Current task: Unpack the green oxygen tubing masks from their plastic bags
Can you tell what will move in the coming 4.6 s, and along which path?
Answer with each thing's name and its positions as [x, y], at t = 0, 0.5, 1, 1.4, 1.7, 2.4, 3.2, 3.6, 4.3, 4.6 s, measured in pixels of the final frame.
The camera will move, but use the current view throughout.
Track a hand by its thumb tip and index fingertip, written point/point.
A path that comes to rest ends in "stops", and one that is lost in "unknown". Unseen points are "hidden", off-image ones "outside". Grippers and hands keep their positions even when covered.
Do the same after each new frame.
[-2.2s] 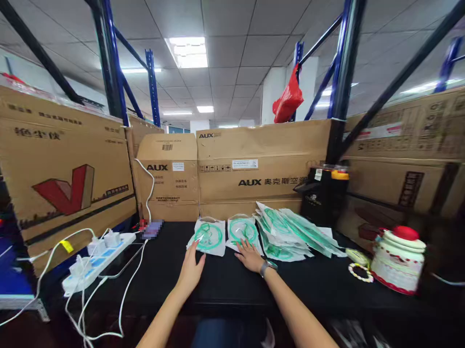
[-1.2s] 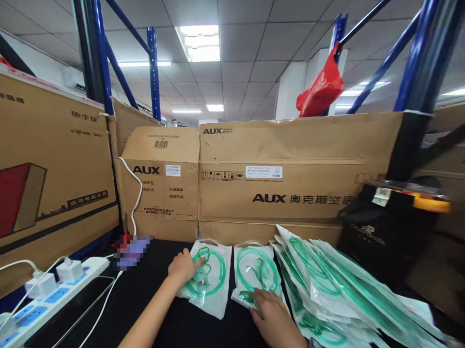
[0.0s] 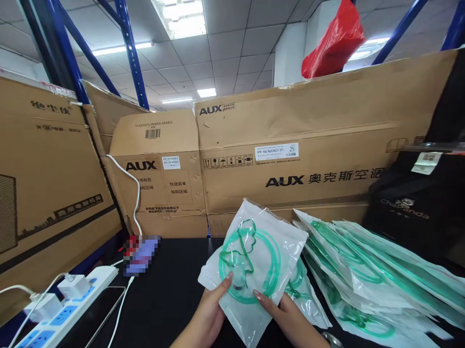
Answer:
white and clear plastic bag: [253, 268] [237, 271] [242, 282] [241, 287] [242, 293] [246, 303] [229, 293] [213, 278] [192, 284] [168, 278]
green oxygen mask with tubing: [249, 262] [233, 266] [239, 280] [239, 283] [240, 291] [248, 302] [263, 277] [289, 257] [270, 266] [269, 270]
left hand: [228, 273]/[228, 258] [213, 260]/[215, 258] [219, 265]/[221, 264] [211, 254]/[217, 262] [210, 254]/[217, 264] [217, 260]/[223, 276] [201, 255]/[201, 254] [181, 266]/[182, 243] [220, 283]/[211, 262] [194, 265]/[181, 258]
right hand: [258, 291]/[250, 278] [292, 264]/[283, 266] [285, 266]/[280, 268] [275, 275]/[266, 259] [268, 287]/[262, 270] [267, 288]/[260, 290] [278, 266]/[273, 269] [311, 246]/[306, 243] [286, 260]/[279, 262] [283, 263]/[275, 264]

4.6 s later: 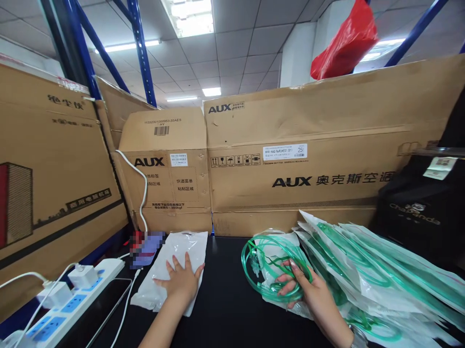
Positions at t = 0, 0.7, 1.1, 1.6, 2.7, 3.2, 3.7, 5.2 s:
green oxygen mask with tubing: [275, 268] [260, 274] [253, 277] [250, 286] [232, 272] [233, 256] hidden [230, 252]
white and clear plastic bag: [282, 271] [282, 271] [282, 271] [282, 271] [282, 271] [299, 260] [268, 267] [281, 312]
green oxygen mask with tubing: [281, 266] [281, 266] [281, 266] [281, 266] [281, 266] [297, 254] [262, 259] [280, 313]
left hand: [199, 260]/[186, 253] [238, 270]/[228, 257] [232, 270]/[223, 253] [227, 262]/[230, 271] [240, 302]/[225, 262] [229, 275]/[234, 273] [233, 263]/[239, 252] [253, 336]/[240, 322]
right hand: [289, 261]/[281, 262] [275, 273]/[265, 266] [273, 277]/[271, 269] [277, 271]/[275, 272] [298, 297]/[269, 264] [302, 293]/[276, 259] [266, 307]/[247, 287] [285, 322]/[278, 303]

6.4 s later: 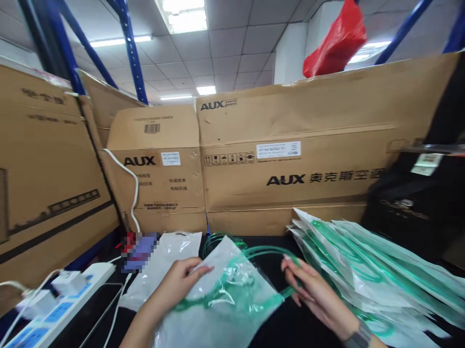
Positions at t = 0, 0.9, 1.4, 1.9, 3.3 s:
white and clear plastic bag: [220, 304] [180, 270] [178, 266] [175, 268] [169, 271]
green oxygen mask with tubing: [243, 282] [268, 257] [261, 257] [263, 258] [255, 265]
left hand: [211, 268]/[199, 281] [176, 245]/[151, 234] [205, 264]/[192, 251] [202, 270]/[197, 252] [198, 262]/[183, 245]
right hand: [285, 261]/[281, 269] [288, 260]/[286, 257] [285, 262]/[283, 261] [283, 266]/[281, 263] [274, 275]/[268, 262]

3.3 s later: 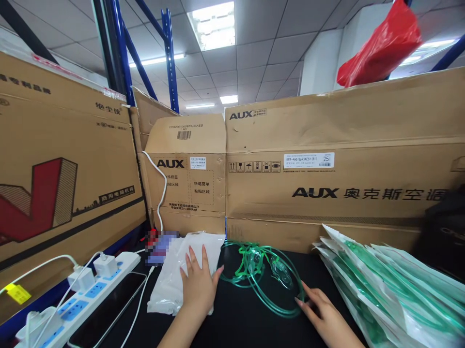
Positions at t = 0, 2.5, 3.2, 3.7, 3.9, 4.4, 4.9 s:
white and clear plastic bag: [189, 271] [198, 273] stops
white and clear plastic bag: hidden [453, 308] [279, 260] [267, 282] [265, 286] [292, 265] [345, 231]
green oxygen mask with tubing: hidden [441, 298] [272, 256] [262, 280] [261, 285] [240, 277] [249, 267]
left hand: [216, 266]/[202, 247] [205, 242]/[202, 234] [210, 247]/[220, 250] [230, 266]/[238, 269] [240, 280]/[247, 282] [223, 262]/[226, 259] [231, 256]/[231, 251]
right hand: [299, 296]/[291, 281] outside [338, 288]/[312, 261] [323, 312]/[300, 286] [318, 313]/[295, 287] [362, 287]/[336, 258] [423, 285]/[406, 252]

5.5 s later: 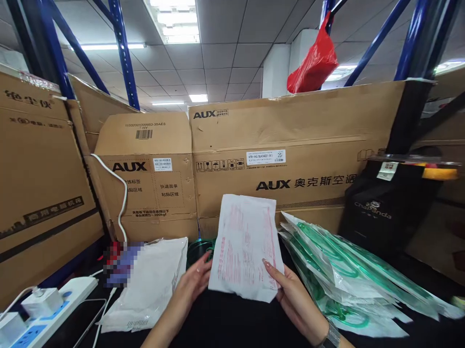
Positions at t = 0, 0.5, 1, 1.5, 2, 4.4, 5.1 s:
white and clear plastic bag: [246, 247] [169, 221] [157, 277] [159, 279] [151, 285] [158, 279] [158, 279]
white and clear plastic bag: hidden hidden hidden hidden hidden [407, 243] [212, 271]
green oxygen mask with tubing: hidden hidden hidden hidden hidden [401, 239] [212, 273]
left hand: [205, 267]/[212, 254] [151, 267]/[157, 238] [183, 281]/[176, 266] [161, 267]/[141, 272] [154, 270]/[145, 264] [201, 272]/[188, 249] [205, 273]/[208, 262]
right hand: [267, 262]/[256, 257] [265, 261]/[261, 248] [262, 263]/[258, 256] [259, 268]/[254, 262] [259, 269]/[254, 263] [463, 285]/[446, 284] [233, 332]/[215, 319]

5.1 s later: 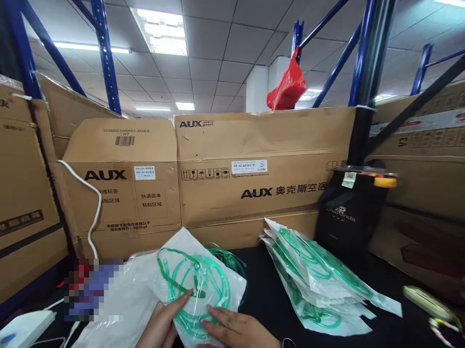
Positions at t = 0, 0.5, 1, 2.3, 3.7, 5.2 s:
white and clear plastic bag: [196, 285] [219, 306] [230, 320] [235, 324] [189, 300] [131, 303]
green oxygen mask with tubing: [196, 288] [219, 313] [225, 326] [235, 324] [246, 257] hidden
left hand: [189, 288]/[192, 276] [210, 340]/[211, 332] unknown
right hand: outside/[198, 340] [263, 273]/[251, 270] [253, 288]/[248, 294] [255, 320]/[248, 319] [275, 251]/[268, 249] unknown

